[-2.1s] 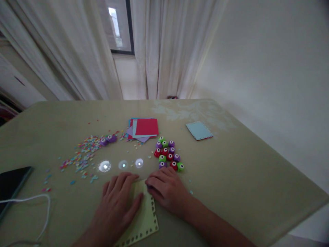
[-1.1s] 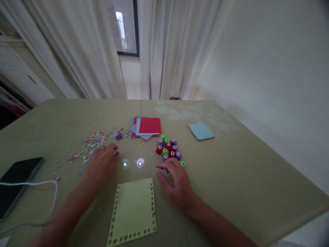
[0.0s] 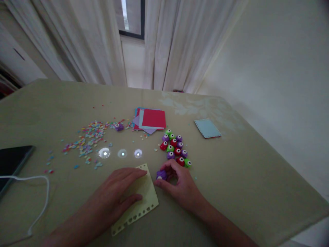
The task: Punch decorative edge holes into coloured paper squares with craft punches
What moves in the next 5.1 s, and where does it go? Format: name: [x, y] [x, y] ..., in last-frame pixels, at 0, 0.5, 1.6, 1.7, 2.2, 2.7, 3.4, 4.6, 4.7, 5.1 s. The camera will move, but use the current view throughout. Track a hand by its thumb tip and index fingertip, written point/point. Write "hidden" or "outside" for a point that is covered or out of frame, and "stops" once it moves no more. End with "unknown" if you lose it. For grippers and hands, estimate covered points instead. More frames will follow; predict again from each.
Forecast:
pale yellow punched paper square: [138, 198] [139, 187] [137, 184] [137, 184] [137, 180] [137, 179] [137, 179] [134, 179] stops
purple craft punch: [161, 176] [160, 179] [159, 175] [158, 177] [156, 186] [155, 186] [155, 187] [157, 184] stops
left hand: [137, 193]/[146, 174] [144, 197]/[148, 169] [143, 192]/[148, 167] [143, 191]/[147, 167] [143, 185]/[146, 164] [143, 184]/[146, 162] [144, 184]/[146, 162] [137, 182]/[143, 167] [135, 187]/[142, 171] [136, 188]/[143, 171]
right hand: [153, 182]/[160, 174] [155, 183]/[158, 177] [157, 183]/[159, 176] [158, 184]/[159, 177] [158, 191]/[155, 181] [158, 191]/[157, 182] [158, 191]/[157, 183] [160, 187]/[153, 179] [157, 187]/[153, 179] [156, 189]/[155, 180]

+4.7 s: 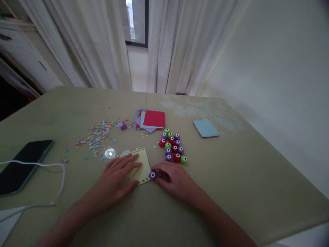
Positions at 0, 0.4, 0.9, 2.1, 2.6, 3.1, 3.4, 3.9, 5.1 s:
pale yellow punched paper square: [134, 170] [133, 171] [134, 171] [128, 166] [128, 166] [128, 166] [128, 166] [133, 167] [136, 176]
purple craft punch: [154, 175] [153, 175] [152, 176] hidden hidden hidden [154, 173] [172, 152] [173, 156]
purple craft punch: [123, 126] [123, 126] [123, 126] [123, 126] [123, 126] [123, 126] [123, 126] [123, 126] [141, 147]
left hand: [135, 179]/[142, 165] [136, 180]/[143, 165] [136, 181]/[143, 166] [153, 154]/[161, 142] [166, 154]/[171, 146] [173, 153]/[173, 149] [152, 145]/[158, 143] [145, 172]/[146, 155] [145, 178]/[148, 158]
right hand: [154, 179]/[151, 172] [153, 181]/[152, 173] [153, 182]/[153, 173] [156, 188]/[157, 174] [164, 184]/[159, 179] [163, 180]/[153, 167] [155, 186]/[153, 169] [168, 161]/[166, 158] [143, 148]/[140, 146]

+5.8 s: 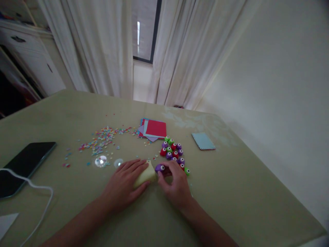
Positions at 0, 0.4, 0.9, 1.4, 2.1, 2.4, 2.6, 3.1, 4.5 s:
purple craft punch: [160, 169] [159, 173] [158, 172] [156, 175] [155, 173] [154, 176] [154, 177] [155, 174] [152, 177]
right hand: [161, 174]/[159, 167] [160, 177]/[158, 170] [160, 177]/[157, 170] [157, 180]/[154, 172] [155, 177]/[154, 171] [155, 178]/[153, 172] [154, 178]/[153, 174] [156, 177]/[155, 170] [154, 180]/[152, 174]

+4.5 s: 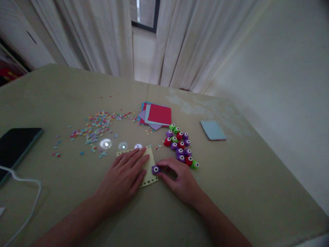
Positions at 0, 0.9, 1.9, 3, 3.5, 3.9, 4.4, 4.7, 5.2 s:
pale yellow punched paper square: [141, 168] hidden [136, 169] [137, 164] [141, 171] [154, 198] outside outside outside
purple craft punch: [155, 169] [155, 173] [154, 168] [153, 164] [163, 153] [170, 146] [170, 140] stops
right hand: [157, 174]/[155, 167] [160, 176]/[155, 171] [162, 167]/[162, 162] [150, 174]/[163, 170] [170, 165]/[166, 163] [179, 163]/[176, 153] [170, 196]/[168, 184] [187, 184]/[184, 174] [193, 191]/[191, 177]

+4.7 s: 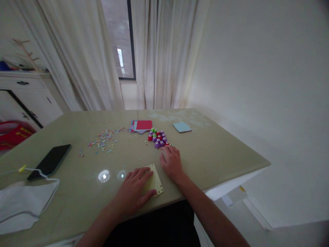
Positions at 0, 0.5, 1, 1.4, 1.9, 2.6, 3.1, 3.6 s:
left hand: [152, 188]/[154, 173] [153, 158]/[154, 152] [148, 144]/[146, 139] [143, 142]/[142, 136] [138, 142]/[137, 136] [153, 151]/[152, 146] [175, 155]/[173, 148] [128, 148]/[125, 143]
right hand: [163, 154]/[160, 149] [169, 160]/[167, 153] [157, 145]/[151, 141] [156, 145]/[155, 138] [157, 139]/[157, 133] [168, 135]/[170, 132] [171, 133]/[173, 131] [171, 133]/[172, 131]

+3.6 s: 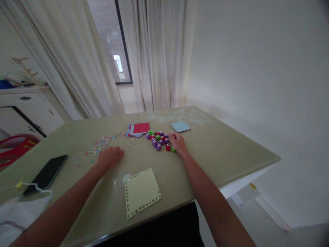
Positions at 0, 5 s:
left hand: [124, 154]/[122, 149] [114, 131]/[113, 129]
right hand: [168, 135]/[170, 132] [168, 134]/[168, 140]

